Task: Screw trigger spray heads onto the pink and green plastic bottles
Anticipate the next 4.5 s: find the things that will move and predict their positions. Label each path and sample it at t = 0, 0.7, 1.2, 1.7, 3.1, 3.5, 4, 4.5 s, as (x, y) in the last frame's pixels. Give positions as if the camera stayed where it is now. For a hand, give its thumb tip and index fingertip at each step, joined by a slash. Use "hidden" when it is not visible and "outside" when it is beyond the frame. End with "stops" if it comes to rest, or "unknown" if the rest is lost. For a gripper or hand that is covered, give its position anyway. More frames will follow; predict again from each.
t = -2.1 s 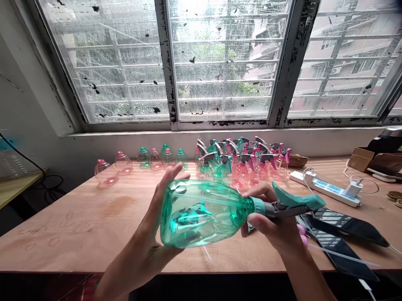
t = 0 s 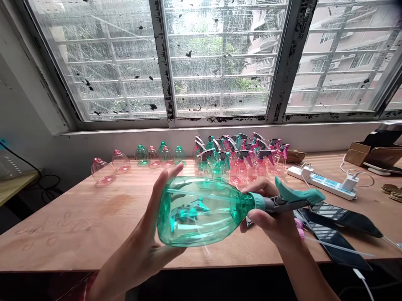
green plastic bottle: (201, 211) (200, 203) (199, 207) (197, 207) (197, 208) (197, 208) (195, 194) (197, 191)
teal and grey trigger spray head: (284, 201) (289, 209) (286, 207) (282, 203) (284, 202) (280, 202) (262, 186) (262, 186)
left hand: (190, 237)/(160, 174) (192, 241)/(176, 175) (194, 237)/(171, 169) (196, 241)/(172, 171) (193, 246)/(172, 170) (191, 247)/(167, 171) (193, 220)/(166, 164) (167, 216)/(170, 190)
right hand: (246, 215)/(243, 198) (241, 218)/(247, 196) (239, 219)/(245, 197) (239, 216)/(243, 200) (243, 215)/(244, 197) (240, 215)/(242, 198) (238, 195)/(234, 194) (243, 198)/(235, 198)

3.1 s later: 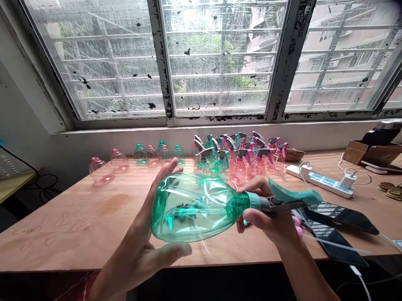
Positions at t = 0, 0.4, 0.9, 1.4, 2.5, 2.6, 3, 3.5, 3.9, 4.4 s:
green plastic bottle: (195, 207) (195, 207) (193, 193) (195, 190) (209, 187) (205, 184) (204, 188) (200, 184) (192, 185) (182, 211)
teal and grey trigger spray head: (283, 201) (278, 201) (261, 185) (260, 185) (256, 175) (259, 178) (258, 177) (261, 182) (256, 186) (249, 200)
left hand: (191, 245)/(169, 169) (189, 247)/(165, 170) (191, 220)/(163, 163) (164, 216)/(167, 190) (172, 208)/(182, 194) (182, 213)/(178, 189) (182, 210)/(177, 185) (185, 206)/(171, 183) (181, 214)/(177, 200) (174, 218)/(163, 176)
right hand: (241, 214)/(242, 196) (239, 213)/(240, 197) (237, 193)/(232, 193) (241, 197)/(233, 197) (248, 179)/(239, 205) (245, 182)/(239, 200) (243, 183)/(239, 202) (240, 187)/(239, 200) (229, 195)/(228, 198) (228, 206)/(219, 202)

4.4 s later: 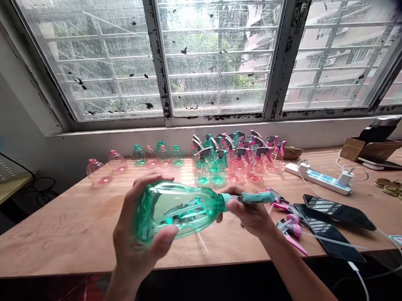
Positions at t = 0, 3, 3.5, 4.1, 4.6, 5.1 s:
green plastic bottle: (179, 212) (270, 170) stops
teal and grey trigger spray head: (247, 199) (275, 148) stops
pink plastic bottle: (99, 172) (197, 217) (190, 212) (177, 213) (185, 192) (181, 196)
pink and grey trigger spray head: hidden hidden (269, 197) (256, 220) (255, 207) (260, 207)
left hand: (172, 219)/(160, 177) (193, 231)/(196, 188) (203, 238)/(181, 180) (185, 253)/(111, 173) (173, 218)/(132, 171) (178, 213)/(146, 181)

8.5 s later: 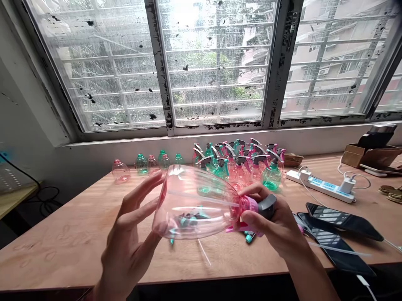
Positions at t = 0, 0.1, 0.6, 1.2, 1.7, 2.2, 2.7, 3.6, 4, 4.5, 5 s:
pink plastic bottle: (196, 203) (196, 206) (193, 196) (195, 193) (193, 194) (190, 196) (192, 192) (192, 193) stops
pink and grey trigger spray head: (259, 207) (259, 208) (258, 210) (254, 211) (254, 208) (251, 210) (250, 207) (251, 206) (254, 206) stops
left hand: (165, 218)/(163, 206) (164, 217)/(161, 205) (168, 213)/(165, 195) (187, 215)/(174, 183) (190, 219)/(172, 180) (189, 222)/(169, 186) (185, 214)/(171, 186) (185, 215)/(170, 184) (180, 214)/(166, 186) (182, 221)/(167, 190) (181, 217)/(167, 191)
right hand: (239, 216)/(237, 204) (241, 214)/(238, 204) (229, 218)/(233, 205) (227, 218)/(233, 205) (228, 217)/(233, 204) (225, 217)/(231, 204) (224, 214)/(231, 201) (225, 214)/(230, 203) (229, 212)/(232, 203) (236, 212)/(236, 200) (232, 213)/(236, 202)

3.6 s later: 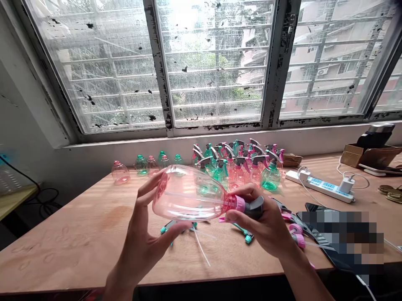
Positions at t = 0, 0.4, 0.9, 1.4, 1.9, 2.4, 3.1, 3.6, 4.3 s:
pink plastic bottle: (190, 194) (192, 195) (193, 195) (192, 196) (192, 196) (192, 197) (194, 194) (195, 199) (192, 207)
left hand: (184, 216)/(168, 185) (179, 215)/(164, 187) (181, 221)/(166, 191) (180, 218)/(166, 192) (180, 218)/(167, 188) (183, 221)/(165, 190) (177, 212)/(169, 189) (182, 232)/(171, 195) (190, 237)/(161, 177)
right hand: (224, 215)/(228, 203) (228, 213)/(231, 203) (234, 212)/(235, 200) (230, 213)/(234, 203) (230, 215)/(234, 203) (229, 215)/(233, 202) (230, 208)/(235, 198) (230, 211)/(235, 199) (226, 220)/(231, 208)

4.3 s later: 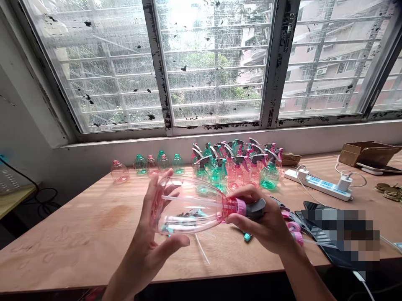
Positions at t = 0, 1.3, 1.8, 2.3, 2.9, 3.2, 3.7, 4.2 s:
pink plastic bottle: (190, 206) (190, 214) (191, 216) (193, 220) (192, 212) (191, 212) (189, 218) (189, 214)
left hand: (188, 235)/(160, 176) (185, 234)/(159, 178) (183, 232)/(156, 182) (187, 244)/(158, 182) (180, 232)/(156, 183) (188, 243)/(163, 179) (186, 242)/(160, 182) (183, 232)/(160, 178)
right hand: (224, 219)/(229, 206) (226, 220)/(230, 207) (226, 219)/(230, 207) (231, 223)/(232, 208) (228, 227)/(231, 208) stops

